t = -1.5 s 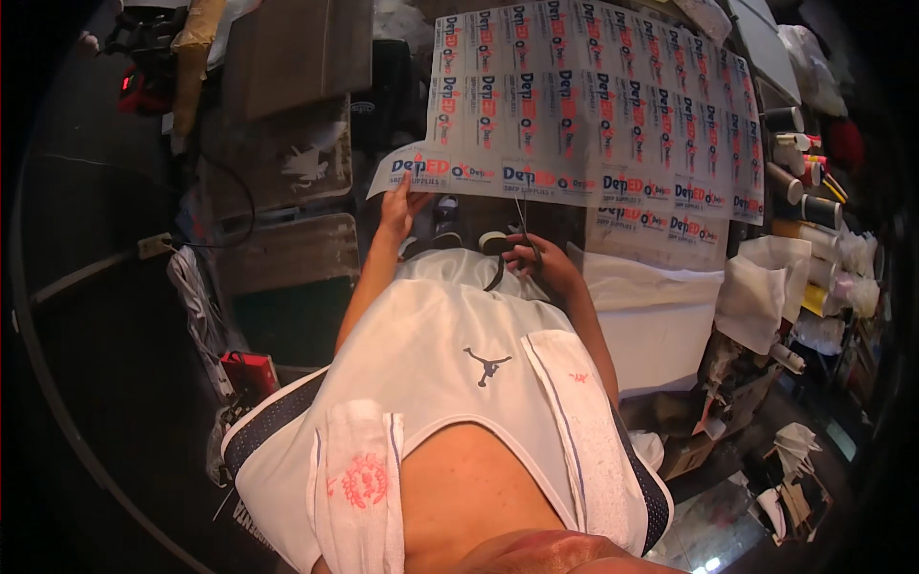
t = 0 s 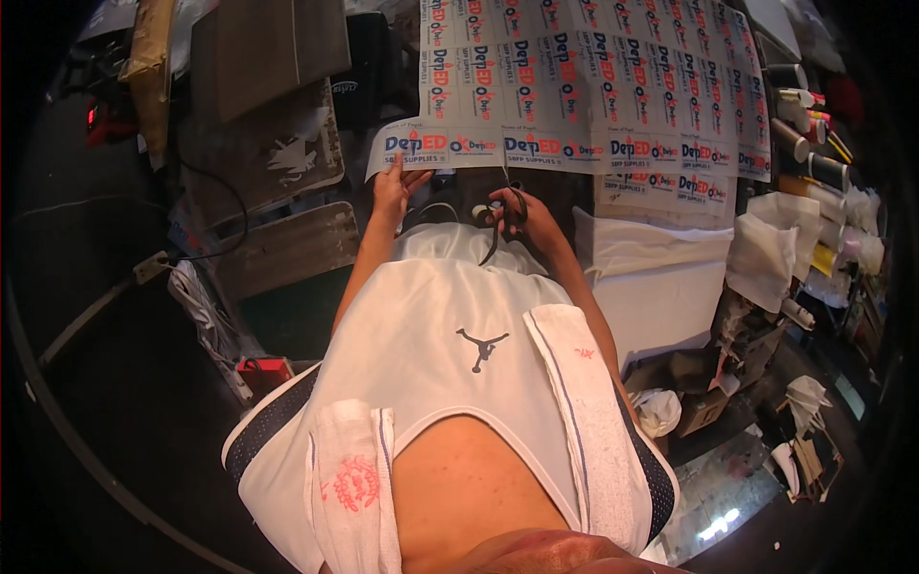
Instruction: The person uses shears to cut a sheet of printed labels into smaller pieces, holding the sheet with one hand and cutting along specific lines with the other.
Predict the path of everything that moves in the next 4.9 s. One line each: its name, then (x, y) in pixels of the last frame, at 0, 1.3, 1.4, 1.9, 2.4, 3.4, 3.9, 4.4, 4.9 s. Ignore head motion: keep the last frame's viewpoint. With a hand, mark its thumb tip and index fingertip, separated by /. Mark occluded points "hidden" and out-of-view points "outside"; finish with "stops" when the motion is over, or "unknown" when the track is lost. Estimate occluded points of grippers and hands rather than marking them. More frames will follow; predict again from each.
black-handled shears: (513, 201) (510, 201) (509, 202) (507, 191) (505, 193) (504, 180) (503, 172) (502, 164) (507, 147)
large sheet of printed labels: (592, 83) (589, 86) (588, 87) (587, 83) (585, 82) (584, 79) (583, 77) (584, 78) (580, 63)
right hand: (509, 193)/(494, 199) (505, 196)/(496, 209) (504, 197)/(495, 210) (500, 180)/(493, 199) (499, 186)/(491, 203) (492, 169)/(492, 186) unknown

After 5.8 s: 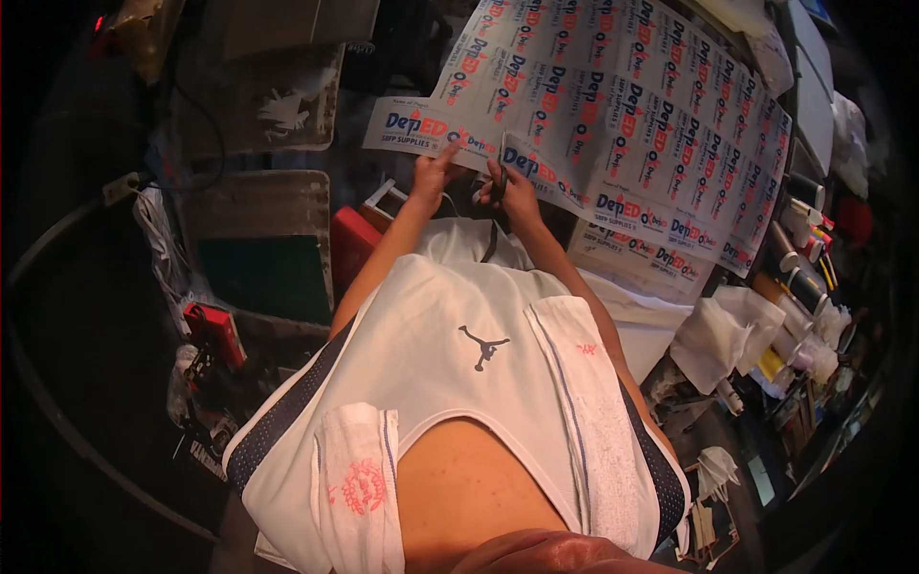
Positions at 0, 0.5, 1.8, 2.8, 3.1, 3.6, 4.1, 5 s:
black-handled shears: (498, 175) (544, 166) (523, 160) (516, 157) (505, 155) (491, 151) (486, 150) (484, 150)
large sheet of printed labels: (610, 126) (622, 117) (634, 110) (644, 114) (642, 110) (642, 110) (639, 106) (635, 98)
DepED label piece: (434, 132) (451, 141) (448, 170) stops
left hand: (455, 144)/(455, 141) (464, 150)/(461, 148) (457, 182)/(459, 174) (458, 183)/(460, 176) (460, 184)/(462, 176) (461, 186)/(465, 180) (465, 191)/(469, 183) (473, 194)/(475, 184)
right hand: (492, 161)/(486, 177) (555, 153)/(536, 197) (528, 165)/(530, 180) (517, 162)/(530, 172) (502, 160)/(523, 168) (486, 157)/(508, 166) (477, 154)/(501, 159) (462, 156)/(489, 161)

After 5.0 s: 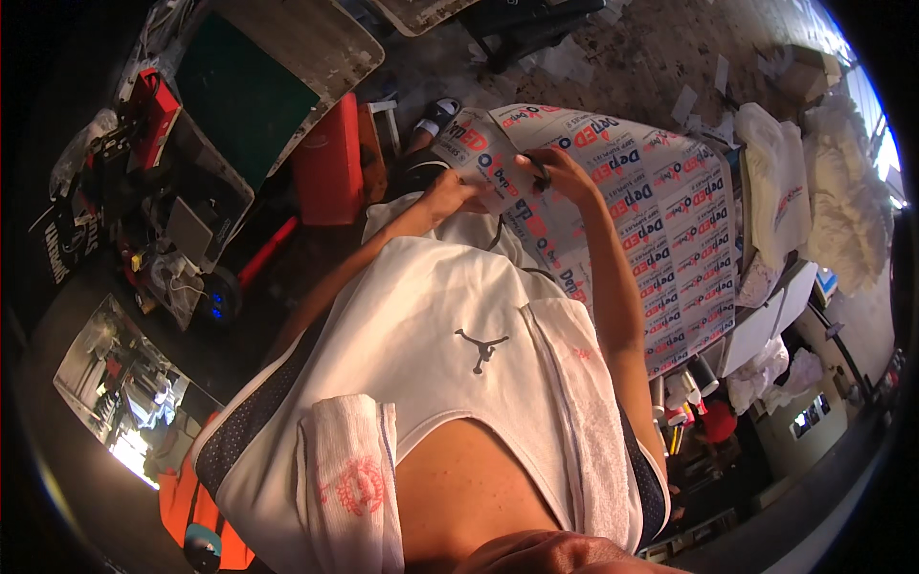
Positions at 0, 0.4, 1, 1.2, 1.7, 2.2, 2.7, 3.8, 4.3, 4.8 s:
black-handled shears: (533, 165) (530, 165) (513, 144) (531, 126) (589, 255) (525, 387) (477, 366) (466, 359) (480, 358) (522, 336)
large sheet of printed labels: (636, 215) (636, 215) (633, 209) (636, 239) (636, 239) (636, 239) (636, 239) (627, 234) (597, 233) (619, 263)
DepED label piece: (482, 155) (482, 157) (474, 157) (474, 151) (519, 218) (537, 336) (483, 333) (478, 351) (477, 350) (488, 354)
DepED label piece: hidden hidden hidden hidden hidden hidden hidden hidden (501, 190) (525, 218)
left hand: (491, 187)/(495, 180) (490, 190)/(494, 182) (479, 196)/(483, 191) (469, 187)/(471, 179) (501, 225)/(531, 224) (529, 317)/(524, 313) (492, 321)/(487, 310) (541, 181)/(525, 192) (510, 160)/(508, 173) (529, 175)/(531, 181)
right hand: (518, 156)/(523, 174) (513, 155)/(515, 167) (504, 143)/(507, 152) (517, 131)/(519, 143) (584, 240)/(588, 235) (538, 389)/(551, 371) (483, 361)/(481, 368) (480, 355)/(474, 360) (490, 361)/(490, 362) (520, 327)/(523, 325)

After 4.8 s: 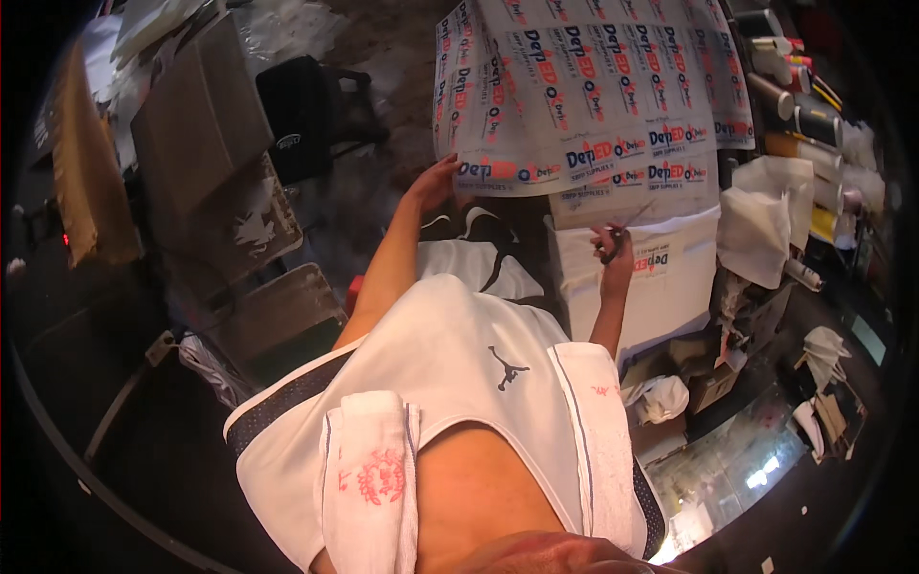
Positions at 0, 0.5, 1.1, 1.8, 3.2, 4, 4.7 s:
black-handled shears: (616, 234) (532, 215) (582, 251) (587, 221) (584, 223) (582, 208) (580, 213)
large sheet of printed labels: (596, 79) (577, 78) (587, 84) stops
left hand: (458, 160)/(471, 155) (452, 181)/(462, 178) (465, 185)/(467, 183) (459, 203)/(453, 195) stops
right hand: (604, 232)/(608, 225) (526, 212)/(526, 203) (575, 254)/(568, 254) (584, 224)/(575, 230) (575, 226)/(570, 230) (574, 204)/(567, 217) (572, 211)/(570, 222)

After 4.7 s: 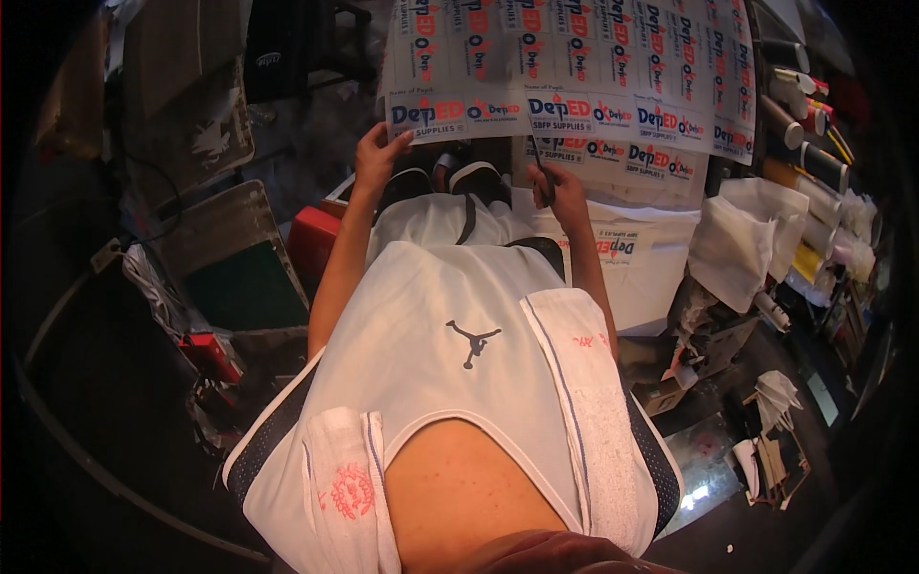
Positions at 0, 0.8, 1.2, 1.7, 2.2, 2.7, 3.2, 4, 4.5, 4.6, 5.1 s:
black-handled shears: (543, 172) (544, 154) (543, 140) (542, 136) (542, 132) (540, 136) (558, 101) (558, 87) (549, 83) stops
large sheet of printed labels: (582, 55) (578, 47) (578, 45) (577, 44) (580, 45) (581, 47) (581, 48) (568, 33) stops
left hand: (410, 132)/(406, 127) (411, 132)/(407, 127) (411, 133)/(406, 126) (411, 132)/(407, 125) (404, 120)/(418, 114) (431, 129)/(445, 125) (435, 134)/(432, 125) stops
right hand: (534, 167)/(530, 180) (530, 148)/(529, 162) (528, 126)/(529, 144) (527, 122)/(528, 138) (525, 120)/(525, 134) (527, 123)/(527, 138) (554, 102)/(560, 118) (557, 88)/(561, 99) (548, 79)/(560, 100) (549, 79)/(560, 98) (546, 81)/(553, 94)

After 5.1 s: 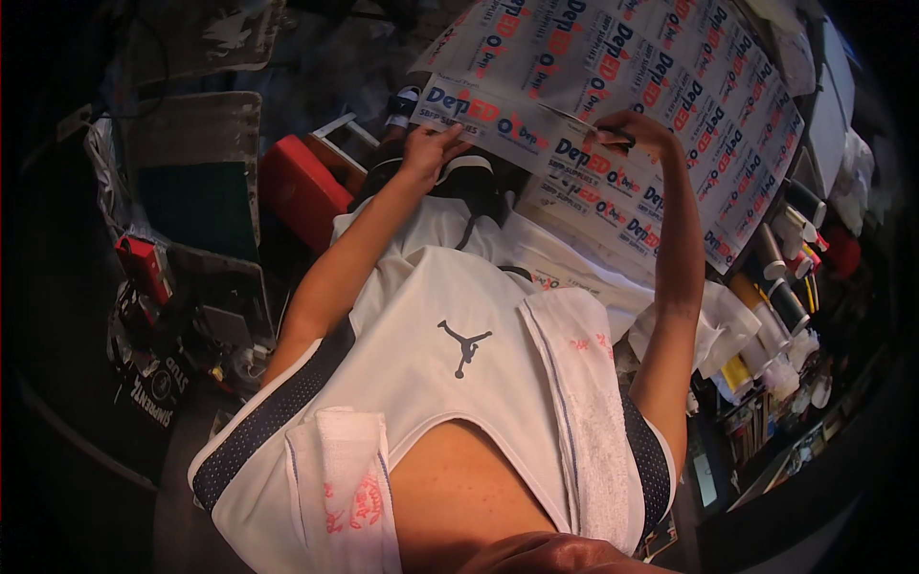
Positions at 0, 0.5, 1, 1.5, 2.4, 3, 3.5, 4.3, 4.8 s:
black-handled shears: (592, 126) (580, 122) (571, 117) (560, 111) (542, 100) (530, 95) (525, 94) (506, 92) (494, 87)
DepED label piece: (487, 116) (485, 117) (488, 119) (486, 116) (484, 119) (474, 117) (472, 116) (464, 118) (461, 116)
right hand: (595, 132)/(592, 142) (584, 129)/(581, 136) (572, 126)/(573, 131) (561, 117)/(568, 126) (542, 107)/(542, 109) (530, 102)/(544, 112) (522, 100)/(547, 112) (504, 96)/(526, 107) (491, 93)/(512, 104)

